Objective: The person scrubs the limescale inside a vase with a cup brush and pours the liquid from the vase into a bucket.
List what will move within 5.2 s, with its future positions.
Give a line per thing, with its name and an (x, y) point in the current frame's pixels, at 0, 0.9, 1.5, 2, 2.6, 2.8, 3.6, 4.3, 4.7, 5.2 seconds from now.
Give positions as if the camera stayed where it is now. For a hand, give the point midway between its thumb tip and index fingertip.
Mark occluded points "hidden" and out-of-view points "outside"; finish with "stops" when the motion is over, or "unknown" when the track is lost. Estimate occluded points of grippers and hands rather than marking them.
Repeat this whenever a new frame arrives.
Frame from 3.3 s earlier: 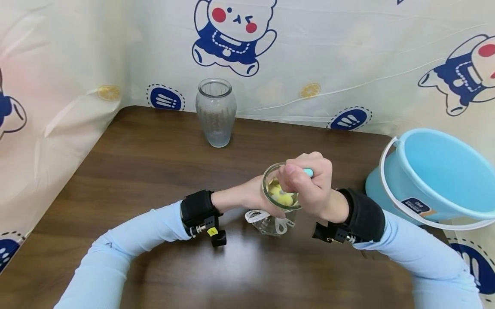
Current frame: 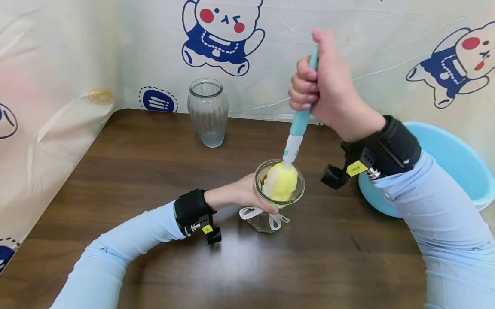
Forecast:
cup brush with teal handle and yellow sponge head: (295, 137) (281, 174) (304, 153) (316, 152) (286, 175) (289, 175) (287, 181) (287, 182) (294, 169) (283, 173)
right hand: (308, 54) (296, 124) (336, 97) (366, 101) (312, 140) (317, 140) (313, 160) (308, 161) (320, 136) (284, 131)

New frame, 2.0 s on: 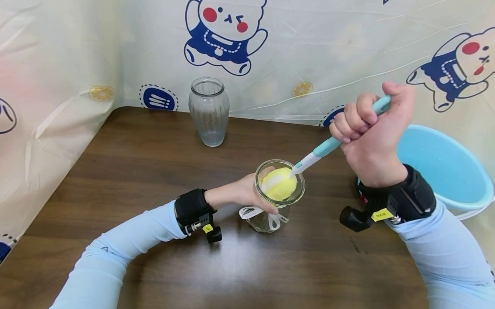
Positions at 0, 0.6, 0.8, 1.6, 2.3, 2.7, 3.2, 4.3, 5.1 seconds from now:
cup brush with teal handle and yellow sponge head: (319, 153) (289, 175) (291, 175) (291, 181) (291, 182) (299, 169) (287, 173) hidden (293, 151)
right hand: (369, 103) (315, 141) (320, 141) (316, 161) (312, 161) (325, 137) (288, 132) unknown

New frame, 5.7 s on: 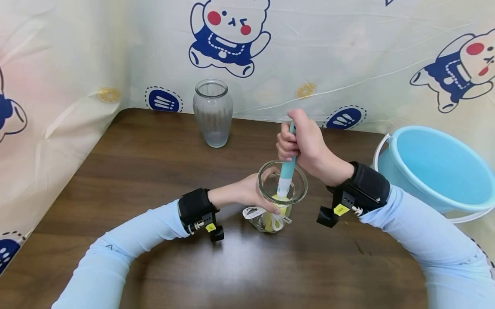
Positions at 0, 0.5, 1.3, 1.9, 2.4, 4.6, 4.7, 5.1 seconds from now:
cup brush with teal handle and yellow sponge head: (287, 173) (316, 139) (310, 158) (289, 178) (320, 163) hidden (283, 195) (283, 194)
right hand: (288, 124) (344, 74) (347, 113) (314, 137) (372, 125) unknown

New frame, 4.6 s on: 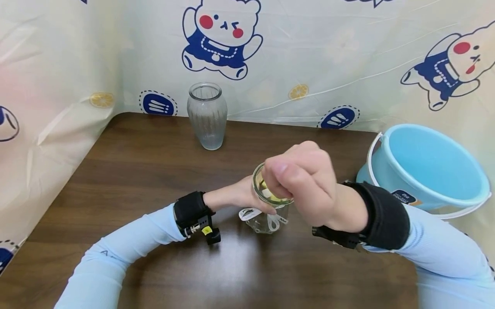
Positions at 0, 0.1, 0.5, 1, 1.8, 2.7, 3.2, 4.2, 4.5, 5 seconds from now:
cup brush with teal handle and yellow sponge head: hidden (275, 195) (275, 194) (277, 188) (279, 178) (292, 175) (299, 174) (316, 149) (306, 138) (285, 163)

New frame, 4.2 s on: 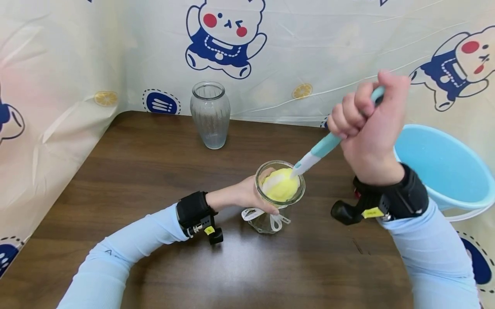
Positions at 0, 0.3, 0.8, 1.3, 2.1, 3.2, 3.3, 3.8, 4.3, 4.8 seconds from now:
cup brush with teal handle and yellow sponge head: (321, 149) (311, 138) (289, 163) (284, 166) (271, 151) (275, 167) (277, 161) (277, 191) (278, 192) (295, 178)
right hand: (367, 95) (340, 70) (301, 106) (286, 107) (248, 88) (252, 124) (253, 120) (247, 164) (261, 171) (317, 160)

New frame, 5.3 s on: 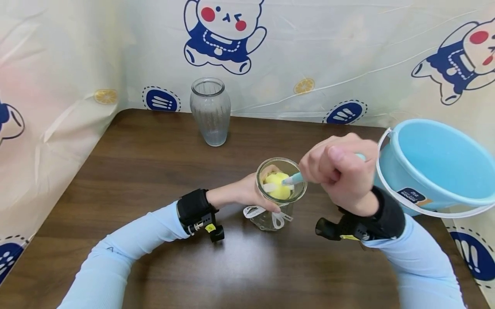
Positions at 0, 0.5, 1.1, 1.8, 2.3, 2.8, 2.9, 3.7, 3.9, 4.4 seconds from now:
cup brush with teal handle and yellow sponge head: (299, 178) (283, 184) (322, 178) (322, 167) (289, 180) (309, 154) (315, 143) (291, 150) (283, 168) (285, 167)
right hand: (332, 165) (301, 173) (382, 163) (377, 133) (318, 138) (340, 102) (347, 84) (293, 89) (274, 114) (282, 113)

